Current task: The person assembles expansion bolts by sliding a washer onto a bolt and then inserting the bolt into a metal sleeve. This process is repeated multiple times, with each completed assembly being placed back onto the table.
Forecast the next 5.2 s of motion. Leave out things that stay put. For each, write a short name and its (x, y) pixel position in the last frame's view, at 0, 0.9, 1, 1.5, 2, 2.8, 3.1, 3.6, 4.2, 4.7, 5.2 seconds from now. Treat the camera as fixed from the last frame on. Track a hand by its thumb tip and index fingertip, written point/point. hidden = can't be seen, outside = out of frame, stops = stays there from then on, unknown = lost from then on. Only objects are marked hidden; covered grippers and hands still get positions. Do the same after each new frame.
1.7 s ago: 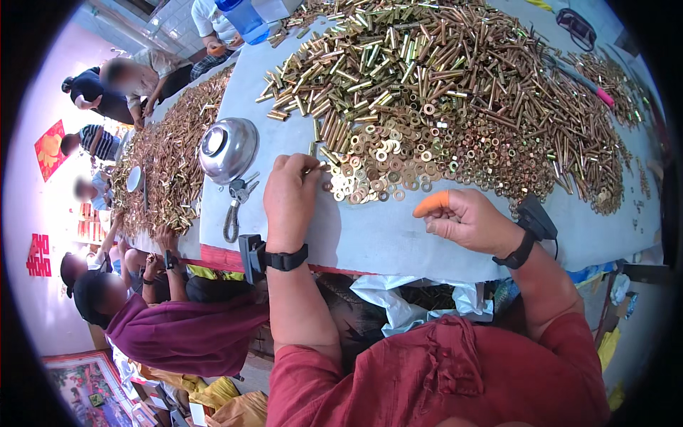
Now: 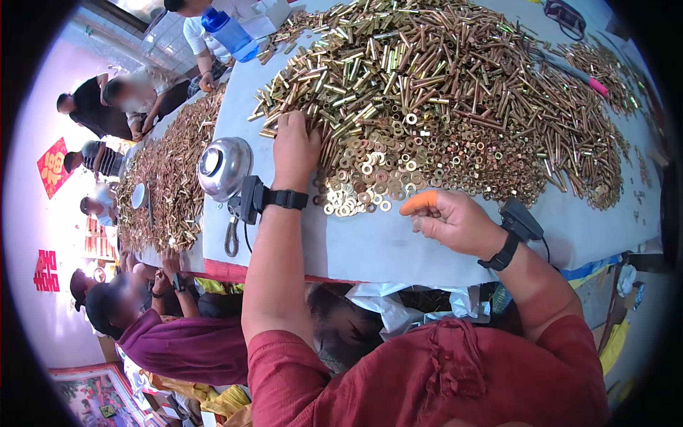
bunch of metal sleeves: hidden (381, 181) (388, 183) (395, 198) (402, 200) (401, 189) (406, 184) (404, 191) (394, 198) (369, 185) (367, 188)
copper-colored bolt: hidden hidden hidden hidden hidden hidden (489, 121) (450, 158) (429, 175) (402, 186) (386, 178)
left hand: (313, 129)/(306, 117) (357, 157)/(376, 145) (358, 159)/(389, 146) (401, 176)/(398, 152) (415, 181)/(410, 159) (417, 189)/(417, 178) (422, 191)/(424, 175) (423, 194)/(424, 181) (417, 202)/(417, 190) (390, 180)/(394, 167) (391, 181)/(389, 177)
right hand: (418, 225)/(406, 212) (404, 254)/(396, 245) (405, 253)/(399, 245) (405, 243)/(401, 239) (404, 238)/(407, 230) (530, 141)/(525, 128) (512, 138)/(510, 125) (451, 171)/(445, 128) (435, 179)/(438, 151) (417, 197)/(414, 166) (420, 204)/(429, 198)

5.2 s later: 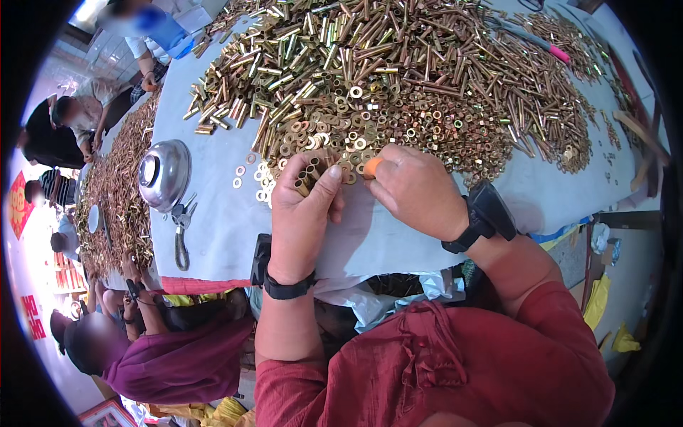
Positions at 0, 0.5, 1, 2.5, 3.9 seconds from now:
bunch of metal sleeves: (309, 176) (339, 186) (343, 186) (343, 178) (342, 192)
copper-colored bolt: (330, 162) (359, 174) (365, 178) (370, 169) (371, 186)
brass washer: hidden (364, 168) (369, 175) (372, 167) (375, 182)
brass hex nut: hidden hidden hidden (409, 121) (379, 179)
left hand: (336, 165)/(334, 161) (364, 188)/(357, 182) (368, 189)/(361, 179) (369, 178)/(363, 172) (369, 196)/(364, 186)
right hand: (373, 186)/(382, 177) (377, 171)/(376, 160) (384, 177)/(381, 162) (417, 124)/(421, 115) (388, 176)/(376, 168)

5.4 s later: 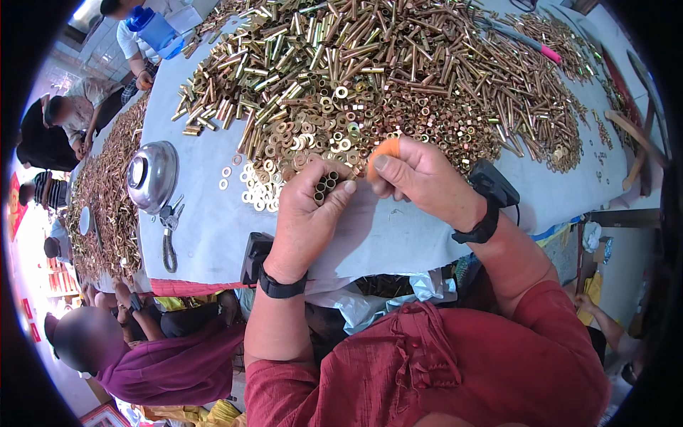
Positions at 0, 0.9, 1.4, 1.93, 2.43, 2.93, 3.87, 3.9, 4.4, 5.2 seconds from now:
bunch of metal sleeves: (326, 187) (328, 184) (318, 177) (306, 176) (303, 180) (320, 182) (302, 177) (303, 177) (323, 181) (331, 184)
copper-colored bolt: hidden (409, 86) (374, 152) (345, 181) (339, 191) (343, 181) (322, 161) (325, 161) (343, 179) (355, 175)
left hand: (350, 185)/(345, 175) (355, 183)/(349, 176) (345, 175)/(340, 158) (302, 152)/(310, 150) (300, 158)/(310, 151) (323, 165)/(333, 159) (322, 168)/(325, 167) (324, 169)/(327, 168) (337, 171)/(349, 168) (351, 184)/(349, 181)
right hand: (375, 161)/(366, 173) (429, 90)/(433, 85) (394, 137)/(385, 127) (376, 199)/(374, 183) (359, 241)/(360, 231) (363, 218)/(354, 194) (385, 167)/(385, 154) (387, 165)/(387, 153) (395, 164)/(392, 152) (374, 168)/(376, 157)

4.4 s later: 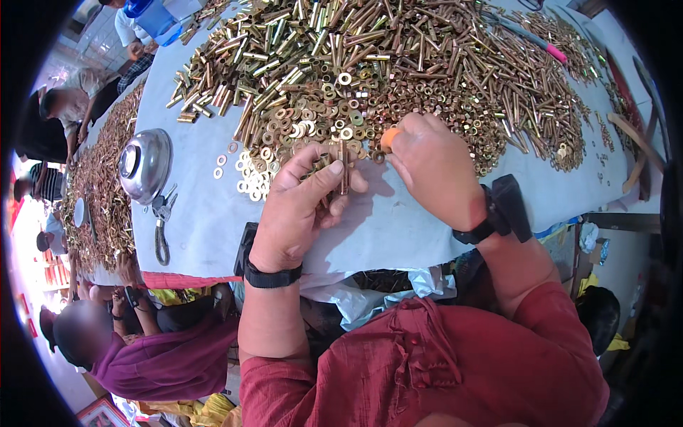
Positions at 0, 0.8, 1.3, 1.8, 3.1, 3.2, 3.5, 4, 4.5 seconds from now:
bunch of metal sleeves: (321, 171) (330, 175) (322, 174) (321, 172) (329, 172) (329, 171) (324, 170) (333, 182) (368, 221)
copper-colored bolt: (344, 169) (355, 165) (345, 164) (345, 163) (353, 161) (352, 159) (349, 156) (359, 174) (397, 258)
brass washer: hidden (360, 156) (347, 161) (347, 160) (356, 159) (355, 157) (353, 155) (361, 172) (408, 263)
brass hex nut: hidden hidden hidden (372, 155) (361, 157) (359, 154) (358, 156) (364, 169) (412, 265)
left hand: (337, 160)/(349, 158) (351, 174)/(349, 172) (347, 173)/(346, 172) (342, 173)/(339, 166) (354, 173)/(351, 163) (352, 171)/(349, 163) (349, 169)/(345, 162) (355, 184)/(351, 177) (385, 226)/(392, 213)
right hand: (397, 155)/(394, 143) (376, 158)/(378, 147) (375, 166)/(373, 150) (384, 159)/(381, 146) (387, 139)/(371, 148) (388, 139)/(372, 149) (383, 147)/(369, 153) (370, 173)/(369, 159) (423, 99)/(418, 77)

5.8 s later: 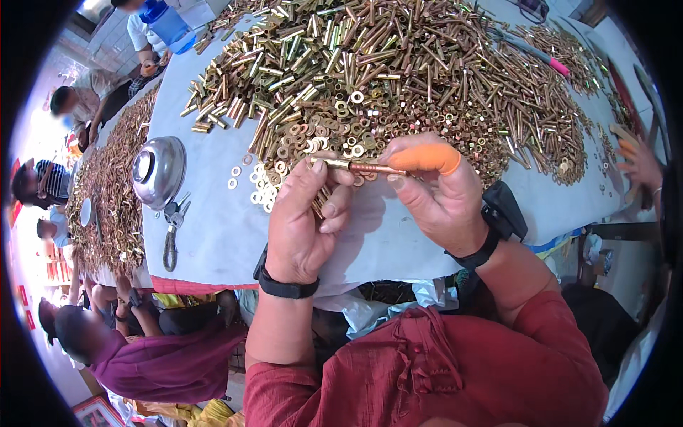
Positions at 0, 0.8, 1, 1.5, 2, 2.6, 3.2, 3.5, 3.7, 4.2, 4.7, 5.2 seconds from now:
bunch of metal sleeves: (320, 199) (308, 200) (308, 192) (340, 195) (335, 191) (347, 191) (342, 198) (349, 197) (350, 199) (342, 195) (335, 189) (327, 193)
copper-colored bolt: (375, 168) (319, 174) (333, 171) (361, 182) (362, 176) (374, 180) (367, 186) (370, 190) (373, 192) (371, 184) (362, 176) (357, 179)
brass washer: hidden hidden hidden (366, 172) (365, 173) (377, 177) (370, 184) (374, 188) (376, 190) (375, 181) (365, 173) (360, 176)
brass hex nut: hidden hidden hidden hidden hidden (390, 159) (376, 181) (380, 186) (380, 187) (381, 177) (370, 174) (364, 175)
left hand: (312, 162)/(329, 160) (291, 157)/(311, 154) (325, 167)/(336, 162) (366, 192)/(359, 184) (360, 183)/(359, 181) (372, 189)/(368, 182) (368, 196)/(363, 193) (370, 200)/(362, 193) (373, 199)/(366, 191) (368, 190)/(364, 185) (361, 184)/(357, 179) (358, 191)/(356, 189)
right hand: (394, 181)/(394, 164) (372, 188)/(372, 173) (380, 168)/(386, 160) (376, 160)/(370, 155) (401, 163)/(392, 143) (401, 157)/(391, 147) (388, 185)/(379, 169) (389, 189)/(386, 174) (382, 185)/(391, 177) (393, 156)/(382, 166) (389, 164)/(375, 166) (397, 177)/(392, 169)

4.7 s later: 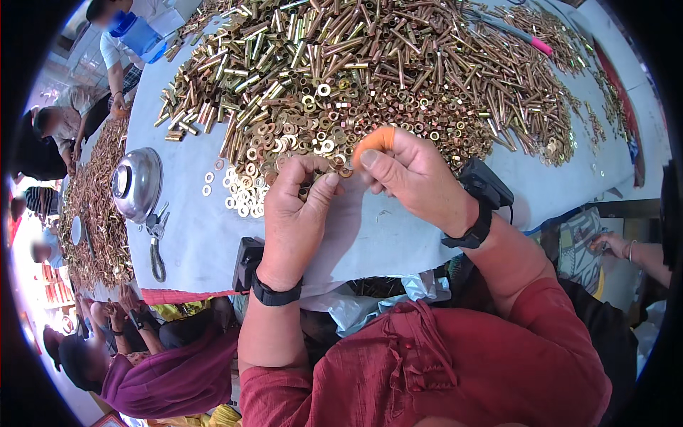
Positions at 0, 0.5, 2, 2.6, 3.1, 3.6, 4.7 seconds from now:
bunch of metal sleeves: (308, 187) (300, 192) (289, 212) (311, 213) (308, 203) (305, 195) (312, 198)
copper-colored bolt: hidden hidden (342, 171) (322, 175) (298, 162) (333, 176) (339, 180)
brass washer: hidden hidden hidden hidden hidden (355, 170) (342, 178)
left hand: (335, 179)/(331, 175) (331, 187)/(329, 185) (283, 164)/(290, 157) (296, 159)/(313, 163) (297, 167)/(306, 166) (332, 188)/(330, 190) (337, 191)/(336, 191)
right hand: (360, 157)/(348, 160) (372, 169)/(366, 161) (359, 184)/(361, 158) (336, 189)/(355, 165) (362, 179)/(359, 161) (365, 177)/(364, 166) (358, 176)/(353, 157)

